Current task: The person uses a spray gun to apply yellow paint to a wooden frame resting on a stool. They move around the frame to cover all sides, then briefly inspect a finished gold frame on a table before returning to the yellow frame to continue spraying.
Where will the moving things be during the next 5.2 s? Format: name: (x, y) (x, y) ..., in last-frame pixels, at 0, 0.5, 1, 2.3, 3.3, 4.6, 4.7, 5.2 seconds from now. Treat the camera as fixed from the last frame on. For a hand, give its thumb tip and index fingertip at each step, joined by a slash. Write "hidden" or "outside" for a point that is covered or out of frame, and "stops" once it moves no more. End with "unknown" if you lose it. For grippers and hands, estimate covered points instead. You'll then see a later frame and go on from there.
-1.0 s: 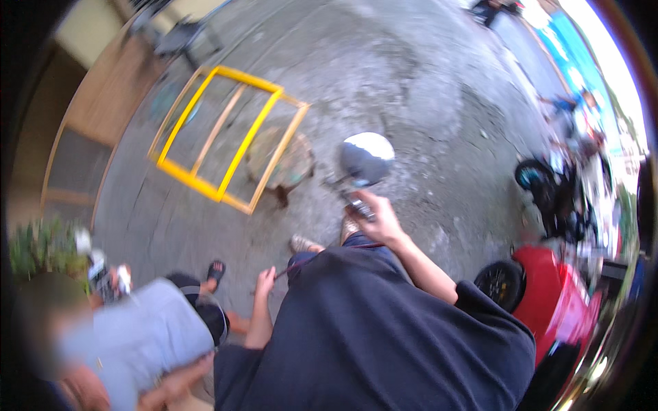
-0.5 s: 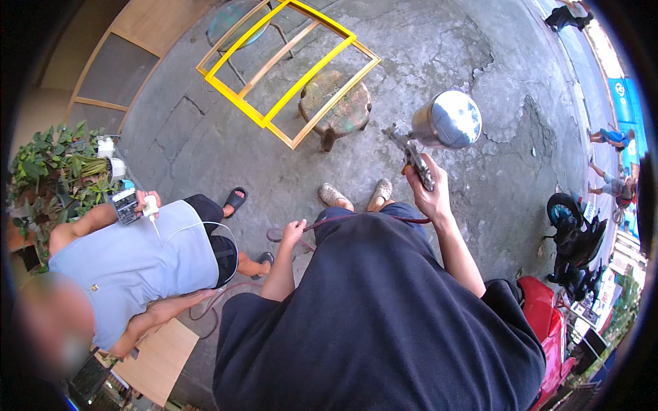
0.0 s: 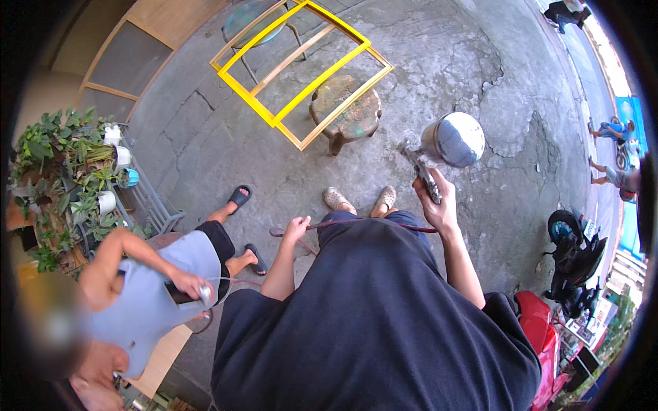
metal spray gun with paint cup: (442, 148) (440, 144) (437, 138) (415, 127) (297, 79) (209, 32) (209, 34) (235, 65)
dark red air hose: (358, 219) (362, 221) (367, 223) (362, 218) (306, 207) (197, 140) (192, 136) (182, 93)
left hand: (310, 216)/(306, 226) (308, 222)/(305, 231) (309, 227)/(308, 237) (308, 226)/(305, 236) (247, 222)/(252, 231) (145, 144)/(150, 155) (145, 134)/(148, 145) (157, 58)/(153, 69)
right hand: (413, 181)/(421, 171) (410, 182)/(415, 173) (406, 179)/(412, 168) (396, 170)/(399, 156) (280, 123)/(281, 120) (183, 61)/(191, 57) (184, 60)/(192, 58) (207, 73)/(213, 76)

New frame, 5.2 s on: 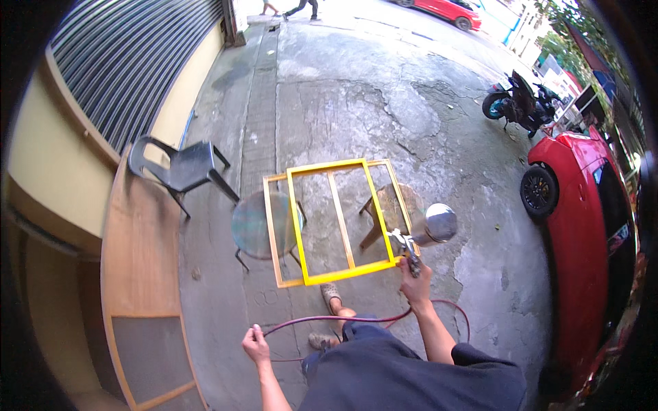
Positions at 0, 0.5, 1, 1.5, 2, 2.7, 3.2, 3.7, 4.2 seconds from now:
metal spray gun with paint cup: (426, 230) (416, 187) (410, 145) (348, 155) (309, 154) (363, 151) (397, 138) (359, 140) (393, 134)
dark red air hose: (337, 317) (337, 269) (343, 231) (301, 244) (290, 249) (326, 231) (348, 218) (341, 225) (355, 210)
left hand: (256, 325)/(261, 337) (271, 283)/(268, 293) (292, 256)/(287, 260) (245, 264)/(241, 270) (226, 264)/(224, 272) (270, 246)/(264, 254) (294, 240)/(288, 246) (279, 242)/(273, 250) (306, 235)/(299, 244)
right hand: (400, 261)/(401, 259) (398, 205)/(397, 213) (398, 160)/(400, 170) (340, 171)/(341, 178) (301, 168)/(305, 175) (356, 164)/(361, 174) (386, 152)/(392, 162) (356, 148)/(360, 158) (386, 147)/(393, 156)

